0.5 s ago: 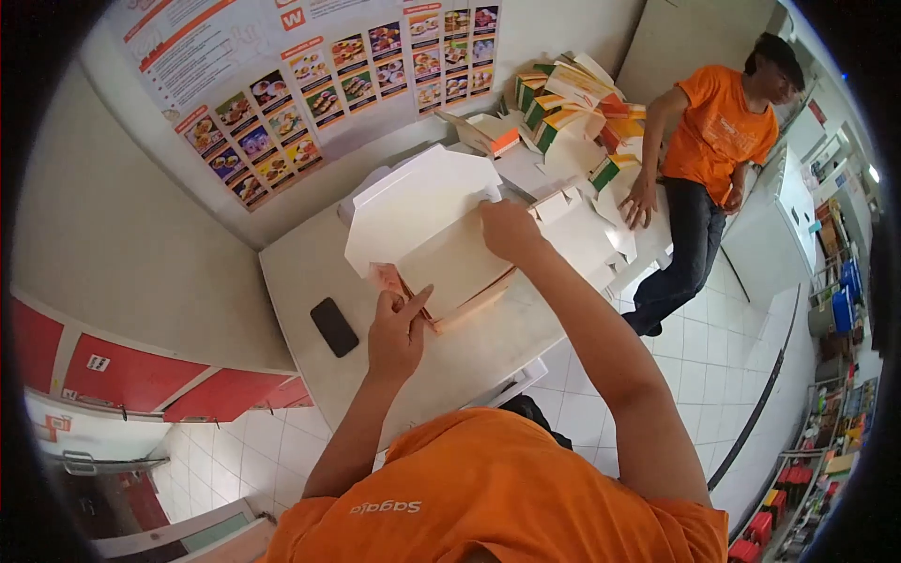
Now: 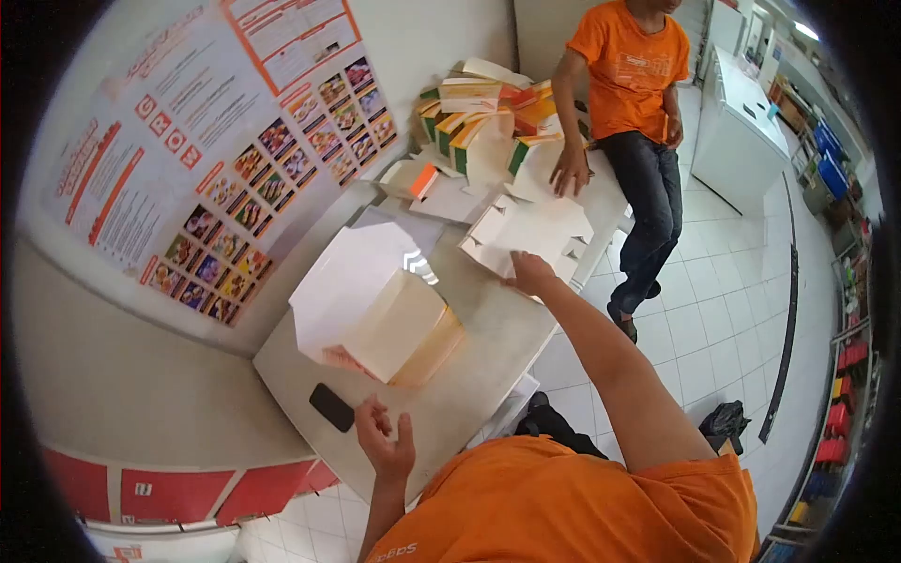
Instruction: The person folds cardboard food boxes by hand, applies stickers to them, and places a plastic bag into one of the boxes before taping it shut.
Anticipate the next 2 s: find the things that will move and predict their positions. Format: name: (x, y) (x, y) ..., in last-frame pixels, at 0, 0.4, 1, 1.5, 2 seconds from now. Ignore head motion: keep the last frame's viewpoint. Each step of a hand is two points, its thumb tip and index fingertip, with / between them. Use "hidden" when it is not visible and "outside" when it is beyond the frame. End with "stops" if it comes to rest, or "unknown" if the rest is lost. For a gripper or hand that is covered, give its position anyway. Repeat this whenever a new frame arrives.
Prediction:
flat cardboard food box blank, white inside and orange outside: (528, 239) (531, 234) (535, 235) (541, 229) (582, 436)
left hand: (401, 410)/(376, 392) (463, 417)/(451, 395) (463, 432)/(455, 411) (461, 429)/(455, 409) (508, 406)/(492, 379)
right hand: (505, 263)/(517, 249) (521, 254)/(523, 252) (521, 285)/(525, 264) (539, 243)/(536, 238) (635, 402)/(637, 396)

